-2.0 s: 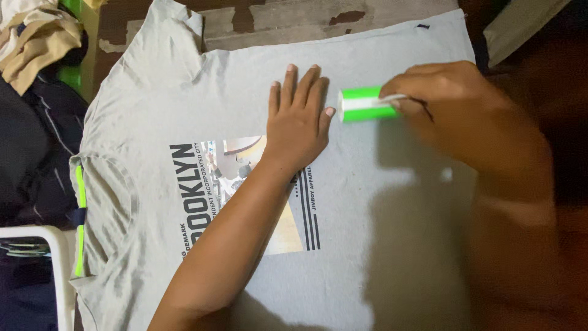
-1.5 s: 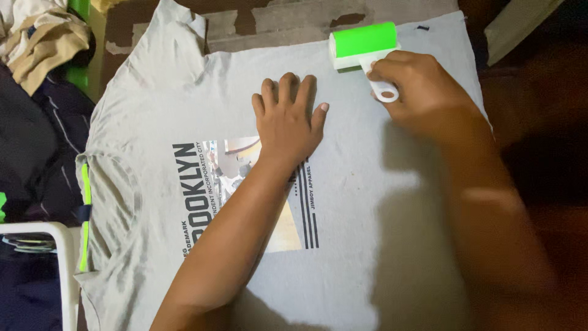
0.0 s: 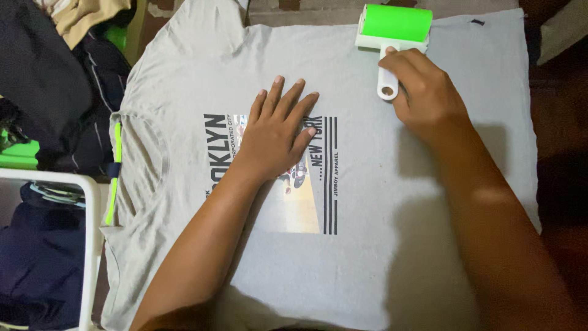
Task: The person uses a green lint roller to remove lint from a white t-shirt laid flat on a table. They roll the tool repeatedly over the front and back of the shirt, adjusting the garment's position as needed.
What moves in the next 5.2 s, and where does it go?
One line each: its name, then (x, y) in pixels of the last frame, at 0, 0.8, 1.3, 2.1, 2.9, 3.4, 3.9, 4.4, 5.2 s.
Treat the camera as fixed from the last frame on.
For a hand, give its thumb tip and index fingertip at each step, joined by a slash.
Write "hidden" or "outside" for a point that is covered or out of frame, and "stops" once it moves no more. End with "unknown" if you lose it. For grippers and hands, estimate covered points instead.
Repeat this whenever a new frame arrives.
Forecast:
green lint roller with white handle: (393, 35) (374, 90) (357, 193) (361, 64) (358, 89) (335, 116) (334, 108) (330, 100) (327, 43)
left hand: (312, 130)/(314, 94) (312, 132)/(312, 95) (312, 133)/(312, 96) (312, 134)/(312, 97) (313, 139)/(312, 99) (306, 137)/(306, 91) (290, 127)/(292, 86) (276, 114)/(265, 84) (274, 113)/(263, 82)
right hand: (397, 86)/(384, 62) (357, 103)/(373, 107) (339, 177)/(368, 183) (343, 102)/(354, 88) (349, 110)/(357, 116) (335, 133)/(338, 138) (319, 148)/(327, 137) (317, 154)/(326, 128) (329, 53)/(330, 40)

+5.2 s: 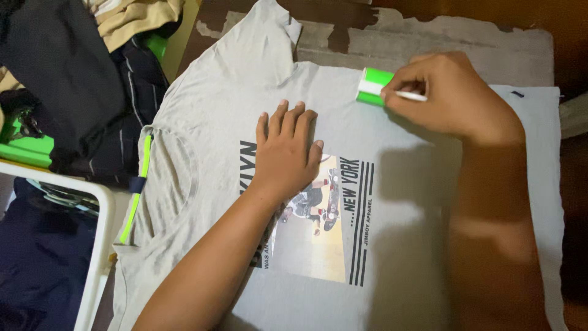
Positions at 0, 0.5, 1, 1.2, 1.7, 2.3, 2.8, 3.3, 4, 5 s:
green lint roller with white handle: (386, 90) (379, 119) (354, 148) (357, 90) (354, 154) (354, 103) (356, 103) (343, 152) (345, 87) (343, 121)
left hand: (316, 145)/(311, 114) (317, 143)/(311, 112) (308, 126)/(307, 109) (321, 135)/(308, 114) (308, 140)/(311, 115) (309, 141)/(310, 114) (310, 141)/(311, 114) (312, 136)/(309, 112) (281, 111)/(295, 95) (290, 112)/(305, 104)
right hand: (387, 100)/(388, 87) (388, 130)/(388, 121) (353, 159)/(355, 149) (351, 120)/(357, 101) (353, 177)/(362, 163) (343, 131)/(359, 113) (340, 134)/(356, 114) (343, 159)/(351, 157) (329, 134)/(329, 112) (358, 163)/(337, 138)

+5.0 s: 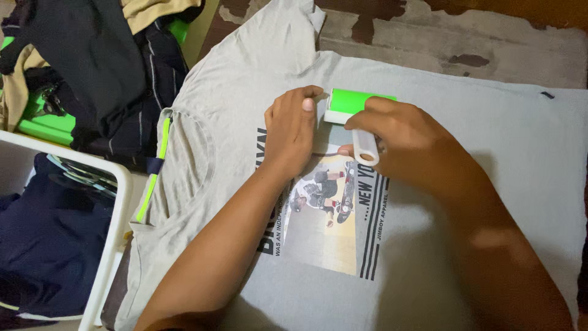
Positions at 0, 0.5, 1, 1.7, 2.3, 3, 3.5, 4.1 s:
green lint roller with white handle: (360, 112) (360, 116) (361, 116) (358, 126) (344, 141) (343, 122) (346, 102) (354, 85)
left hand: (306, 100)/(321, 94) (309, 102)/(321, 93) (311, 101)/(324, 93) (314, 99)/(324, 92) (297, 95)/(317, 82) (305, 95)/(317, 80) stops
right hand: (373, 157)/(353, 130) (368, 155)/(352, 132) (355, 161)/(357, 133) (356, 140)/(359, 126) (358, 171)/(337, 155) (351, 169)/(338, 157) (344, 148)/(337, 138) (349, 136)/(340, 121)

